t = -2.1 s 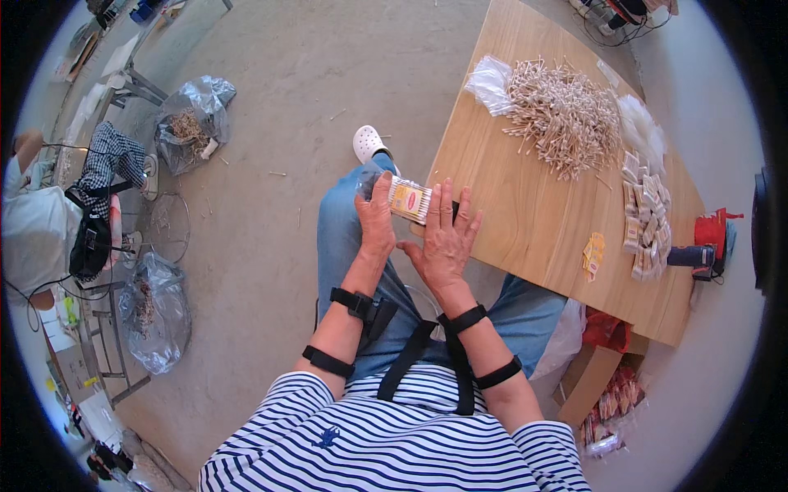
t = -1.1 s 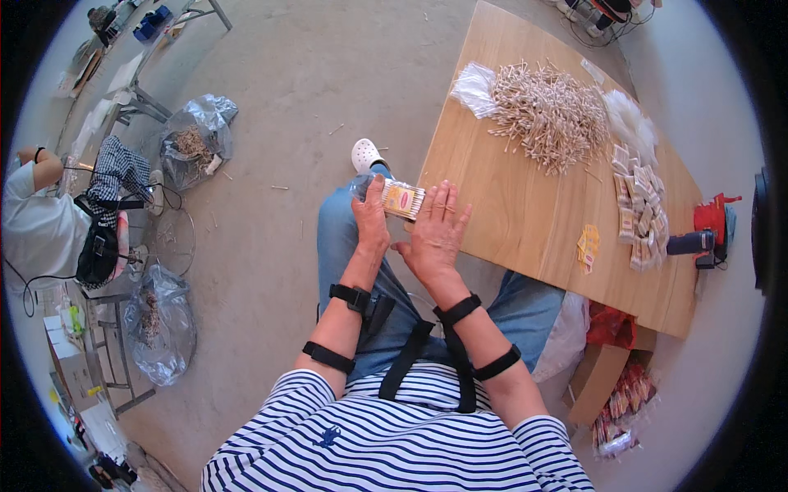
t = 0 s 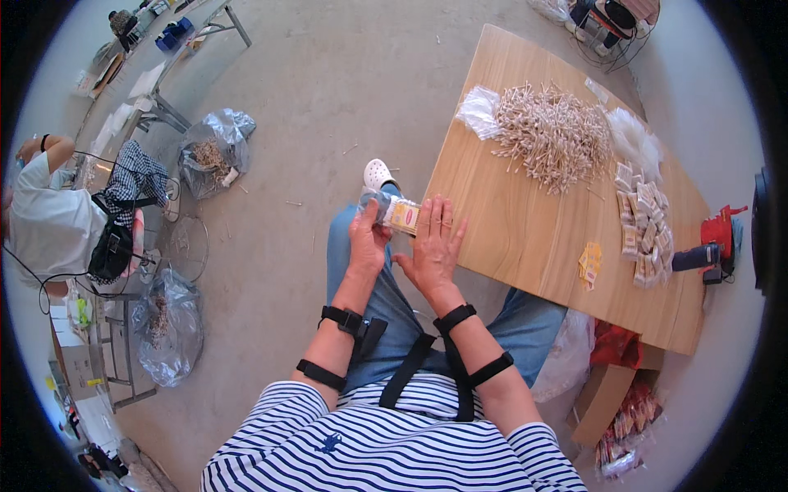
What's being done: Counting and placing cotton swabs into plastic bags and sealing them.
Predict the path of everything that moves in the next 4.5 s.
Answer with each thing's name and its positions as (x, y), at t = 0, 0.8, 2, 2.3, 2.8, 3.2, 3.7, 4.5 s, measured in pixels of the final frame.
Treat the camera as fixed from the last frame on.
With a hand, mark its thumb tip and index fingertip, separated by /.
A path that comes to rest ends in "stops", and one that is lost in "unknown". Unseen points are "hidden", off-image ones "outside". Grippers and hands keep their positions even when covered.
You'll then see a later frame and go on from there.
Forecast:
small bunch of cotton swabs: hidden hidden hidden hidden hidden hidden (504, 219) (483, 235)
left hand: (376, 204)/(380, 203) (372, 197)/(351, 188) (457, 264)/(470, 246) (456, 265)/(467, 247) (453, 276)/(469, 248) (453, 275)/(471, 249) (455, 275)/(472, 246) (483, 290)/(487, 236)
right hand: (397, 258)/(431, 202) (405, 251)/(443, 204) (516, 202)/(526, 186) (531, 205)/(536, 202) (546, 193)/(549, 186) (545, 190)/(546, 189) (533, 214)/(536, 208) (553, 213)/(558, 214)

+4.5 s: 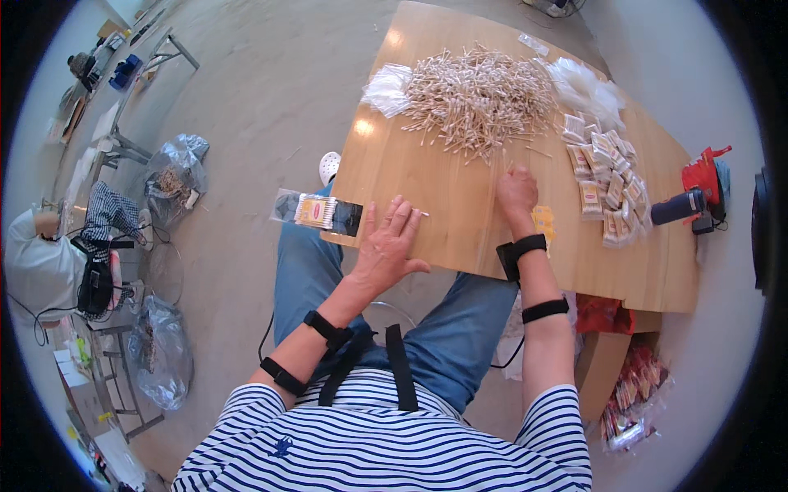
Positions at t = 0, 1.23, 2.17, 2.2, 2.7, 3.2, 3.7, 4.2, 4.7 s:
right hand: (501, 176)/(509, 177) (509, 186)/(512, 184) (468, 182)/(470, 181) (475, 179)/(477, 179) (444, 199)/(444, 198) (443, 207)/(444, 203) (432, 208)/(435, 206) (426, 142)/(425, 133) (455, 177)/(455, 175)

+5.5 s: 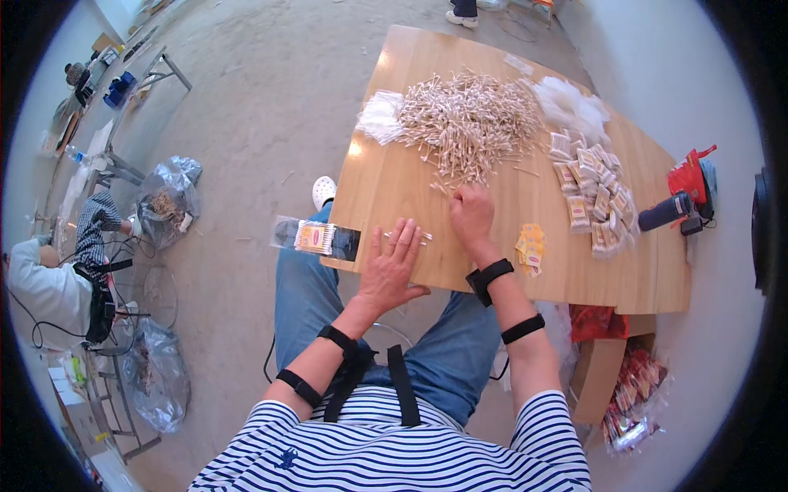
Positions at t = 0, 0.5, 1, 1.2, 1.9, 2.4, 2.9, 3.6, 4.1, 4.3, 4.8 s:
right hand: (454, 201)/(455, 199) (439, 219)/(440, 217) (428, 228)/(433, 220) (427, 227)/(433, 220) (430, 220)/(433, 221) (454, 205)/(454, 205) (426, 220)/(426, 218) (442, 213)/(443, 211) (436, 212)/(434, 207) (440, 207)/(438, 206) (424, 220)/(423, 220)

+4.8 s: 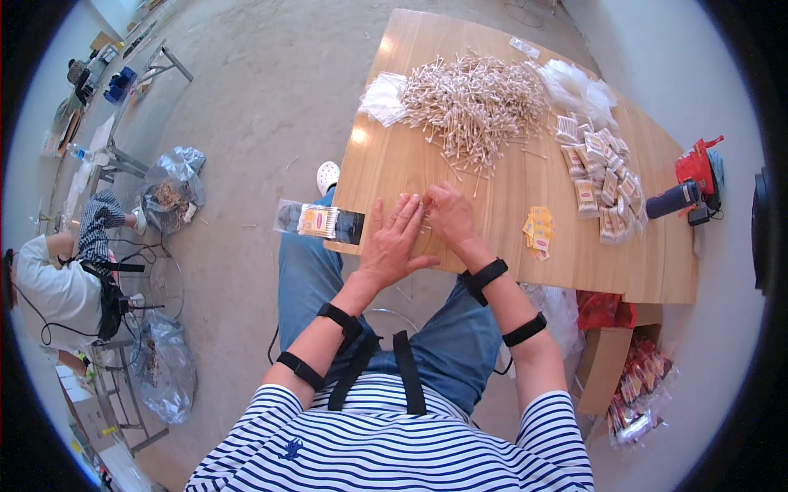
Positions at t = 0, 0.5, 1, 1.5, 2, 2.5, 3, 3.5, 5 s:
right hand: (431, 203)/(429, 203) (477, 185)/(481, 179) (455, 179)/(456, 178) (443, 191)/(444, 190) (465, 185)/(463, 183) (471, 161)/(468, 159) (448, 182)/(448, 184) (460, 162)/(465, 161) unknown

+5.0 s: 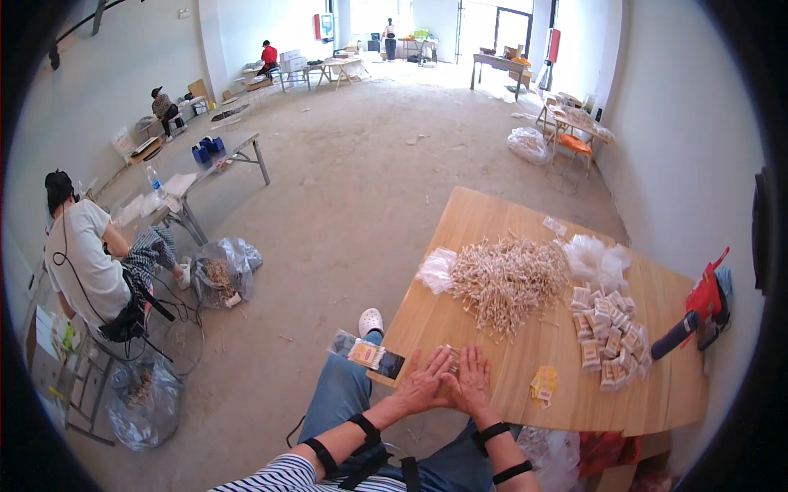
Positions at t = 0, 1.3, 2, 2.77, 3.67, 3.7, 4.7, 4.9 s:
small bunch of cotton swabs: (448, 362) (449, 367) (445, 361) (440, 365) (429, 367) stops
left hand: (451, 400)/(451, 357) (444, 376)/(452, 355) (439, 338)/(444, 337) (433, 386)/(436, 350) (422, 402)/(425, 363) (422, 402)/(424, 362) (419, 414)/(421, 367) (417, 417)/(420, 371)

